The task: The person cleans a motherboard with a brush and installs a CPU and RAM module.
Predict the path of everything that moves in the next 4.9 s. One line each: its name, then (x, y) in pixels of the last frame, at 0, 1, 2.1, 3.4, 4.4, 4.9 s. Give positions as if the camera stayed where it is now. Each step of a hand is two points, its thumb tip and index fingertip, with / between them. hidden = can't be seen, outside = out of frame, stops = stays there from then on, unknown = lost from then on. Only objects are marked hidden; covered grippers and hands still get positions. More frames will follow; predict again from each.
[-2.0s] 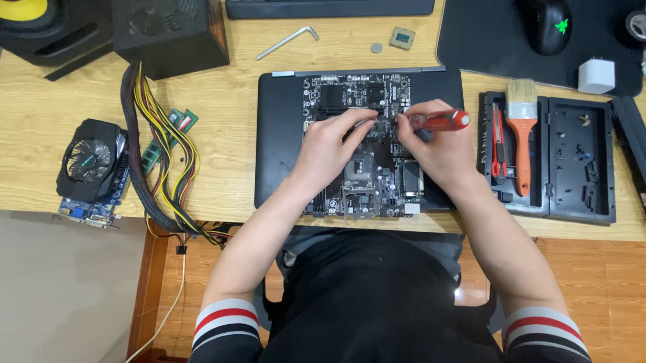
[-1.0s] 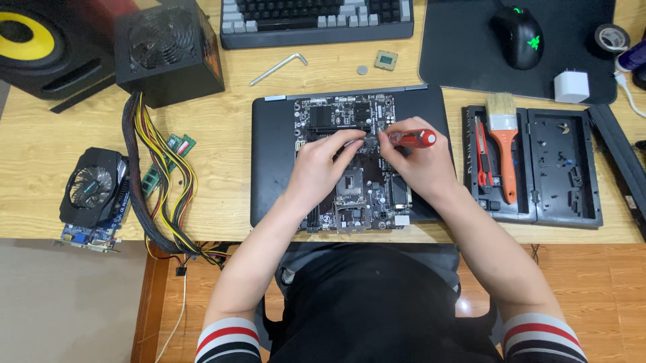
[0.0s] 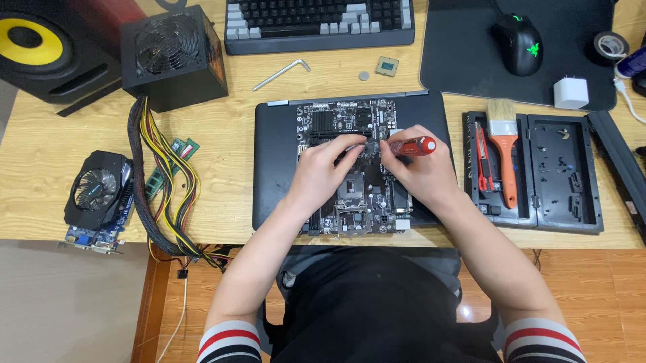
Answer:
red-handled screwdriver: (409, 147) (407, 150) (409, 151) (409, 152) (431, 255) (438, 209)
left hand: (361, 150)/(362, 137) (361, 150)/(362, 136) (359, 149)/(360, 137) (360, 149)/(362, 136) (320, 134)/(314, 132) (300, 181)/(298, 176)
right hand: (381, 148)/(390, 145) (379, 148)/(389, 147) (380, 148)/(390, 146) (381, 148)/(391, 147) (414, 229)/(416, 223) (421, 192)/(423, 179)

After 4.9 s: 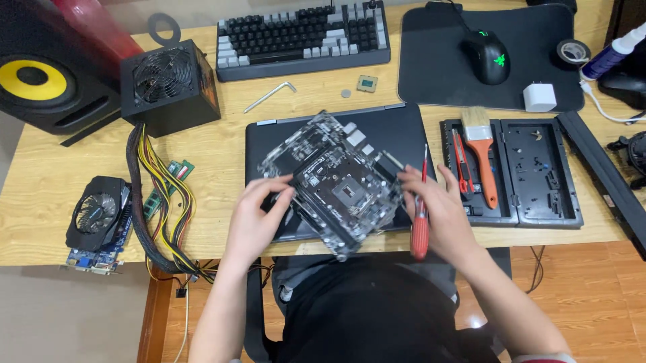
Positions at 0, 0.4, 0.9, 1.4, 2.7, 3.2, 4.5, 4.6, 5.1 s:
black motherboard: (334, 185) (336, 184) (340, 187) (339, 187) (335, 198) stops
red-handled screwdriver: (421, 214) (418, 165) (419, 153) (426, 181) (378, 184) (445, 176) (363, 206) (362, 206) (414, 157)
small hex key: hidden hidden (297, 238) (300, 241) (297, 167) stops
left hand: (290, 193)/(288, 189) (300, 221)/(301, 215) (310, 237)/(312, 231) (312, 240)/(316, 232) (312, 167)/(310, 159) stops
right hand: (405, 198)/(405, 186) (397, 156)/(399, 147) (395, 144)/(394, 137) (396, 179)/(396, 163) (350, 191)/(350, 177) (404, 156)/(394, 156) (359, 220)/(342, 186) (359, 220)/(340, 187) (385, 158)/(378, 158)

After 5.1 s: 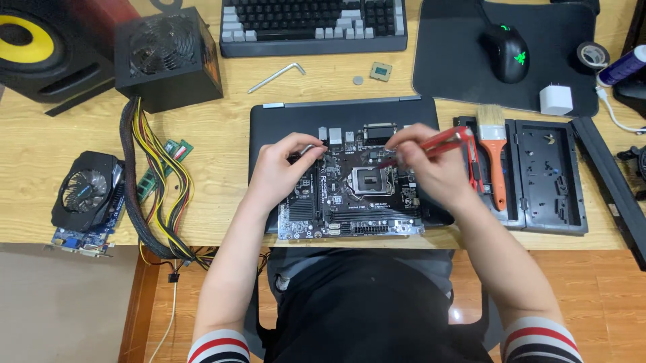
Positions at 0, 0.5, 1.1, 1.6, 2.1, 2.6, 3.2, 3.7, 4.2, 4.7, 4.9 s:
red-handled screwdriver: (432, 147) (398, 176) (395, 175) (393, 180) (394, 182) (388, 186) (390, 188) stops
right hand: (402, 146)/(393, 146) (373, 175)/(366, 169) (370, 175)/(366, 167) (369, 182)/(365, 173) (370, 185)/(364, 178) (367, 189)/(362, 176) stops

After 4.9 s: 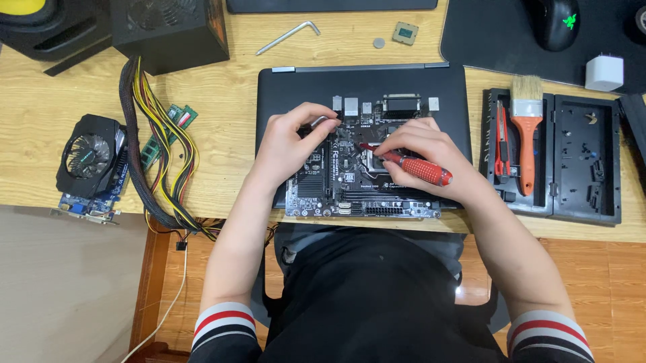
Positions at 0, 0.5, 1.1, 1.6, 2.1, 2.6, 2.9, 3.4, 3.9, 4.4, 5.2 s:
red-handled screwdriver: (413, 165) (409, 163) (412, 166) (412, 164) (411, 164) (413, 166) (416, 166) (409, 163) (410, 163) (429, 169) (447, 182)
left hand: (334, 124)/(333, 114) (335, 124)/(333, 114) (335, 125)/(332, 114) (334, 124)/(333, 114) (336, 124)/(333, 113) (334, 124)/(333, 114) (335, 124)/(334, 114) (335, 124)/(334, 114) (336, 124)/(334, 114) (336, 125)/(336, 115) (334, 180)/(335, 171)
right hand: (387, 168)/(382, 154) (385, 167)/(380, 151) (387, 168)/(382, 155) (387, 167)/(382, 152) (386, 167)/(381, 152) (387, 169)/(382, 155) (390, 168)/(383, 155) (384, 167)/(381, 151) (387, 169)/(382, 155) (399, 171)/(392, 158) (423, 182)/(422, 168)

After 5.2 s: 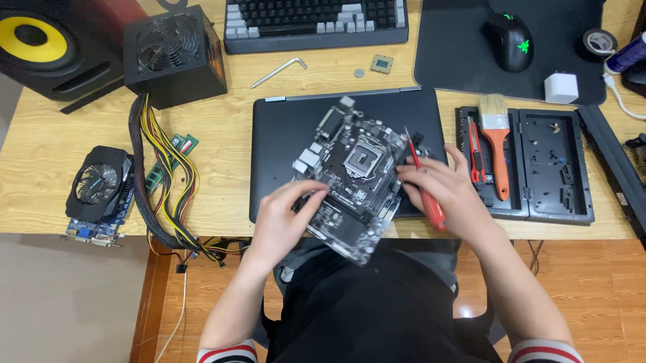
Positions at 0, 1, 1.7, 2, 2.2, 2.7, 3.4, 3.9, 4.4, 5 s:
black motherboard: (353, 179) (357, 187) (359, 185) (359, 185) (360, 184) (370, 166) (366, 160) stops
red-handled screwdriver: (426, 192) (390, 212) (450, 172) (443, 169) (442, 167) (505, 155) (514, 157) (535, 158) (494, 161) (494, 161)
orange-handled paintbrush: (497, 140) (497, 140) (497, 140) (497, 140) (497, 140) (497, 140) (491, 144) (492, 148) (490, 148) (561, 107)
small hex key: hidden hidden (260, 166) (281, 158) stops
left hand: (322, 195)/(322, 186) (326, 207)/(325, 196) (270, 165)/(268, 157) (285, 170)/(279, 159) (318, 202)/(314, 179) (336, 192)/(329, 166) stops
right hand: (404, 193)/(402, 180) (376, 215)/(372, 201) (444, 165)/(441, 152) (442, 165)/(442, 151) (440, 166)/(443, 149) (484, 159)/(514, 144) (487, 161)/(509, 150) (541, 162)/(515, 144) (487, 152)/(501, 152) (535, 122)/(570, 90)

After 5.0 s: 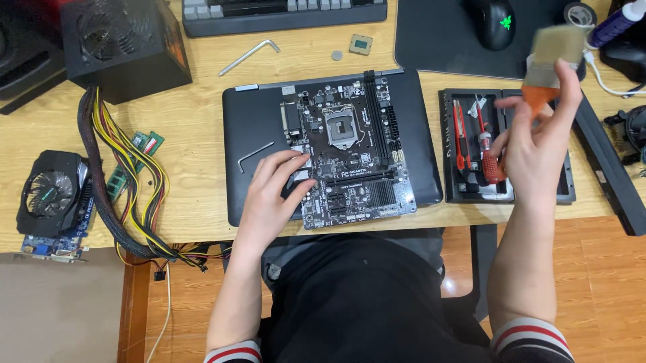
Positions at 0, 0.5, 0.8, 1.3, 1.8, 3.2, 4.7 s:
orange-handled paintbrush: (542, 89) (494, 137) (401, 154) (389, 157) (373, 159) (437, 129) (437, 129)
red utility knife: (460, 136) (460, 136) (460, 136) (460, 136) (460, 136) (460, 140) (474, 113)
left hand: (314, 184)/(307, 156) (314, 185)/(306, 159) (314, 186)/(306, 161) (314, 186)/(304, 160) (316, 188)/(306, 162) (314, 185)/(306, 159) (243, 166)/(235, 164)
right hand: (515, 105)/(551, 70) (501, 120)/(489, 123) (364, 147)/(353, 142) (352, 148)/(345, 149) (345, 144)/(339, 144) (461, 127)/(461, 109) (450, 119)/(454, 105)

